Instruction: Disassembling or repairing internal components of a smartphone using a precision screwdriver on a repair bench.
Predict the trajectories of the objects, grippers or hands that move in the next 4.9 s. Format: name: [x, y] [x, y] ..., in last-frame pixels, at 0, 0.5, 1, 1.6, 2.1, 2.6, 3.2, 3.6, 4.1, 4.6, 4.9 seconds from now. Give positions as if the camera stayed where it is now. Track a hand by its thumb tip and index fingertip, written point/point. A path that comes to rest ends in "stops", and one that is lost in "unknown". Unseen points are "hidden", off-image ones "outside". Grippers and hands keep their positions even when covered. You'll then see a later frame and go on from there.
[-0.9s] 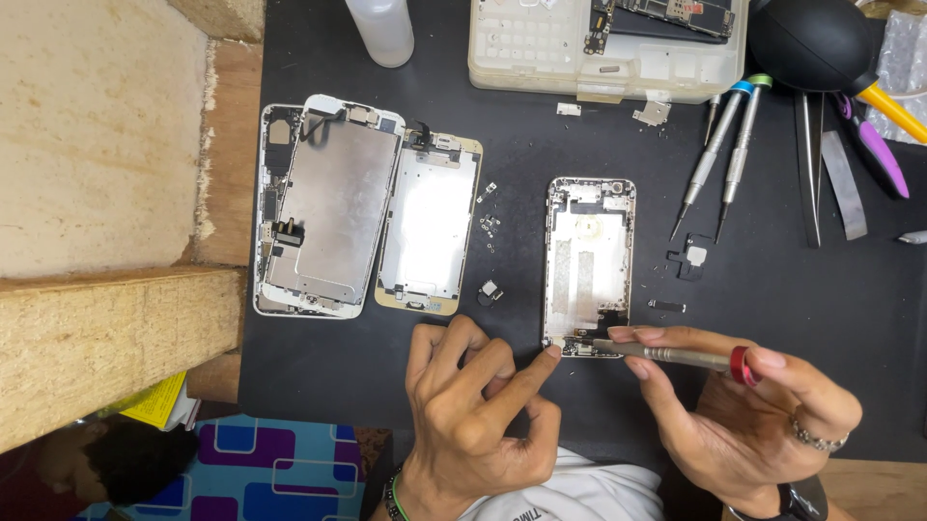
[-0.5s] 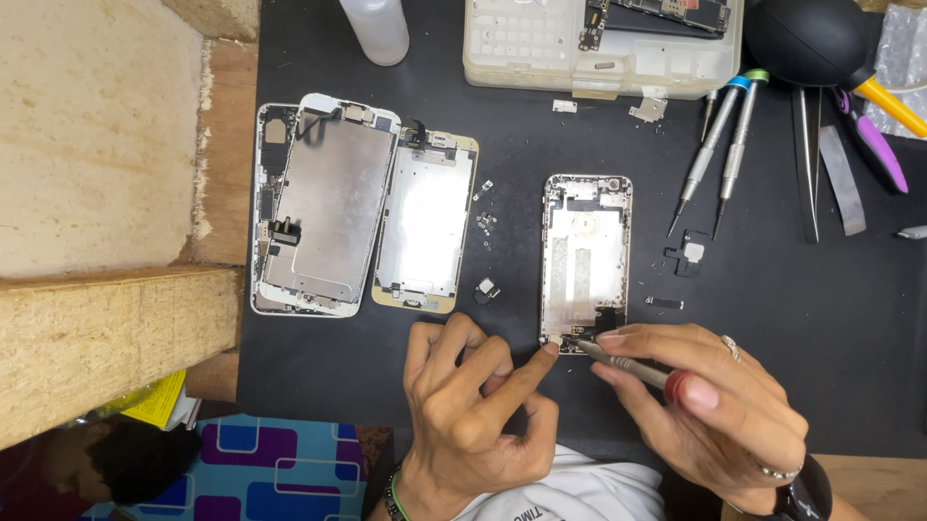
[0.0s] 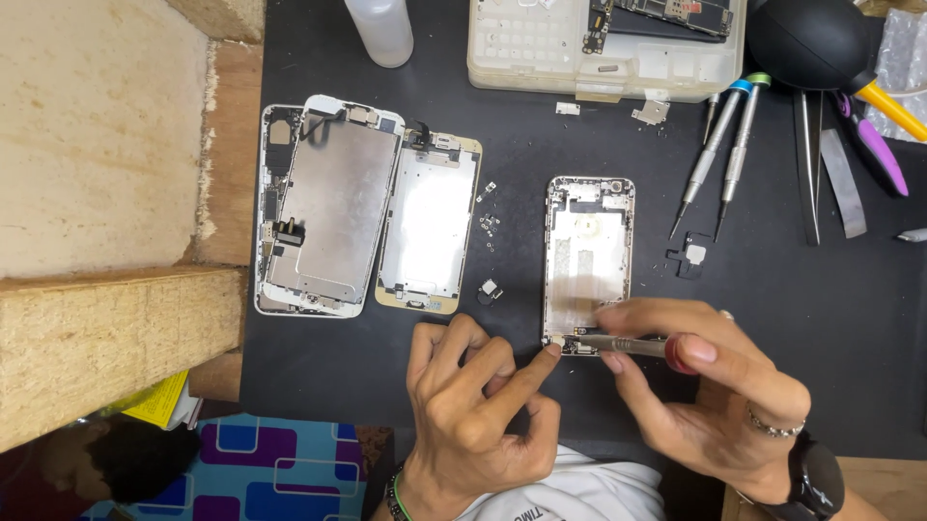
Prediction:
red-capped silver precision screwdriver: [632, 346] [638, 359] [636, 372] [660, 352] [676, 352] [682, 360] [697, 334] [637, 354] [632, 349] stops
left hand: [519, 387]/[558, 347] [515, 380]/[564, 352] [520, 378]/[575, 359] [525, 377]/[583, 360] [525, 369]/[589, 346] [530, 365]/[593, 350] [527, 367]/[588, 365] [529, 407]/[583, 408] stops
right hand: [604, 355]/[690, 352] [609, 367]/[698, 370] [610, 365]/[687, 387] [621, 355]/[726, 365] [629, 352]/[751, 368] [634, 361]/[763, 380] [653, 339]/[775, 317] [609, 356]/[701, 337] [600, 353]/[690, 327] stops

